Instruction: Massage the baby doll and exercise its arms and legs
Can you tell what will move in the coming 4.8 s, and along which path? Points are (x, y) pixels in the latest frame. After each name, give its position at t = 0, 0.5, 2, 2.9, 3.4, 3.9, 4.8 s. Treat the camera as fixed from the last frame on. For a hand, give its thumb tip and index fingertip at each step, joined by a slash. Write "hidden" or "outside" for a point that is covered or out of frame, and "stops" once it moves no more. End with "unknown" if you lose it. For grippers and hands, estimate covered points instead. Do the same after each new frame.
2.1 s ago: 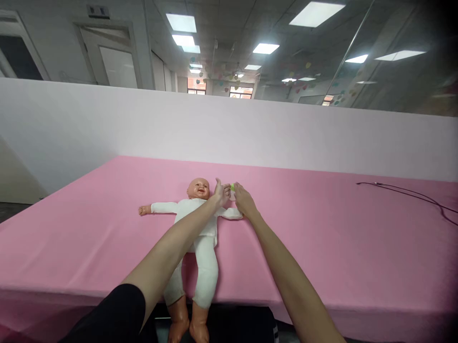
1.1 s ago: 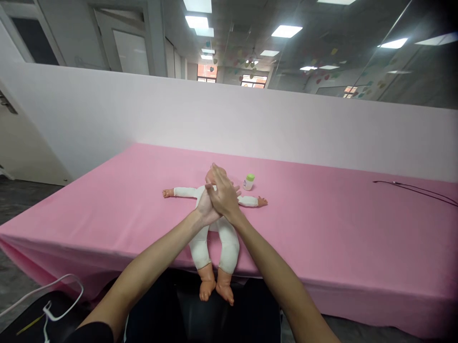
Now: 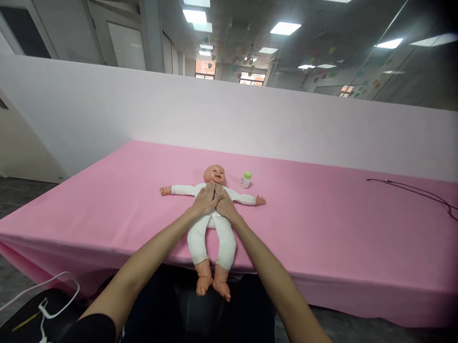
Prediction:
left hand: (222, 193)/(217, 183) (212, 203)/(207, 192) (219, 193)/(207, 182) (215, 197)/(204, 188) (198, 275)/(201, 267) (192, 287)/(196, 274) (186, 235)/(185, 233)
right hand: (211, 197)/(210, 184) (211, 201)/(215, 190) (217, 195)/(219, 185) (219, 197)/(219, 188) (255, 196)/(266, 201) (259, 193)/(258, 197) (249, 182)/(250, 189)

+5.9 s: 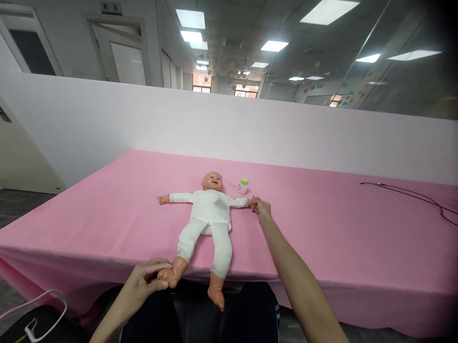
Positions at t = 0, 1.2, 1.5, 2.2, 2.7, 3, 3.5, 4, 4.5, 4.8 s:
left hand: (171, 278)/(174, 266) (186, 237)/(186, 228) (204, 213)/(204, 210) (195, 223)/(195, 217) (179, 272)/(182, 262) (187, 248)/(186, 238) (185, 257)/(185, 245) (195, 223)/(195, 215) (177, 274)/(179, 261) (189, 253)/(189, 240)
right hand: (251, 194)/(256, 199) (239, 184)/(240, 189) (221, 196)/(224, 200) (227, 190)/(230, 195) (251, 191)/(256, 197) (244, 185)/(246, 190) (249, 187)/(252, 193) (225, 191)/(227, 194) (251, 191)/(255, 198) (245, 184)/(246, 189)

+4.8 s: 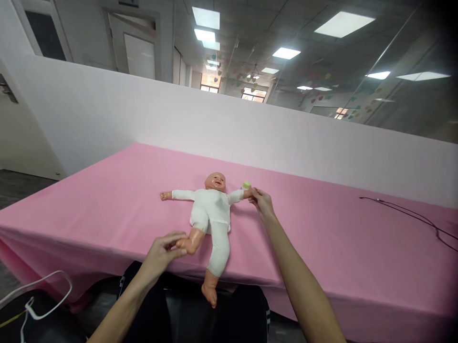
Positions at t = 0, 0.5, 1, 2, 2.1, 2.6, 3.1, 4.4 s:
left hand: (189, 250)/(188, 237) (192, 247)/(192, 235) (196, 225)/(196, 218) (204, 211)/(204, 209) (206, 211)/(206, 208) (186, 289)/(185, 275) (176, 205)/(176, 201) (207, 189)/(205, 188)
right hand: (248, 187)/(248, 192) (250, 188)/(252, 194) (234, 189)/(236, 194) (224, 197)/(227, 202) (221, 200)/(224, 205) (254, 202)/(258, 206) (223, 282)/(221, 268) (233, 223)/(231, 218)

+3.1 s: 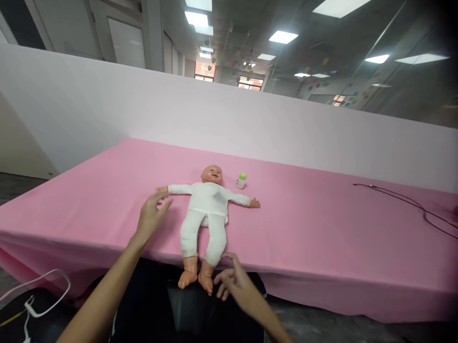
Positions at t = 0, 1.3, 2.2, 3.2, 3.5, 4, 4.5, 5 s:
left hand: (171, 200)/(172, 196) (203, 183)/(201, 181) (198, 182)/(196, 184) (185, 176)/(185, 182) (187, 176)/(186, 181) (197, 183)/(195, 184) (198, 186)/(197, 184) (179, 175)/(180, 181)
right hand: (221, 271)/(219, 259) (229, 215)/(226, 210) (213, 229)/(216, 218) (230, 265)/(229, 247) (230, 261)/(230, 246) (224, 235)/(225, 225) (226, 232)/(227, 223) (229, 281)/(229, 263)

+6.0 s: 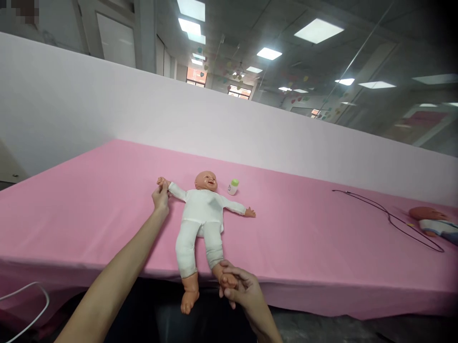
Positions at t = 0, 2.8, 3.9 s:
left hand: (168, 180)/(170, 186) (181, 185)/(182, 187) (165, 187)/(160, 191)
right hand: (225, 290)/(223, 270) (230, 280)/(228, 263) (244, 325)/(224, 292)

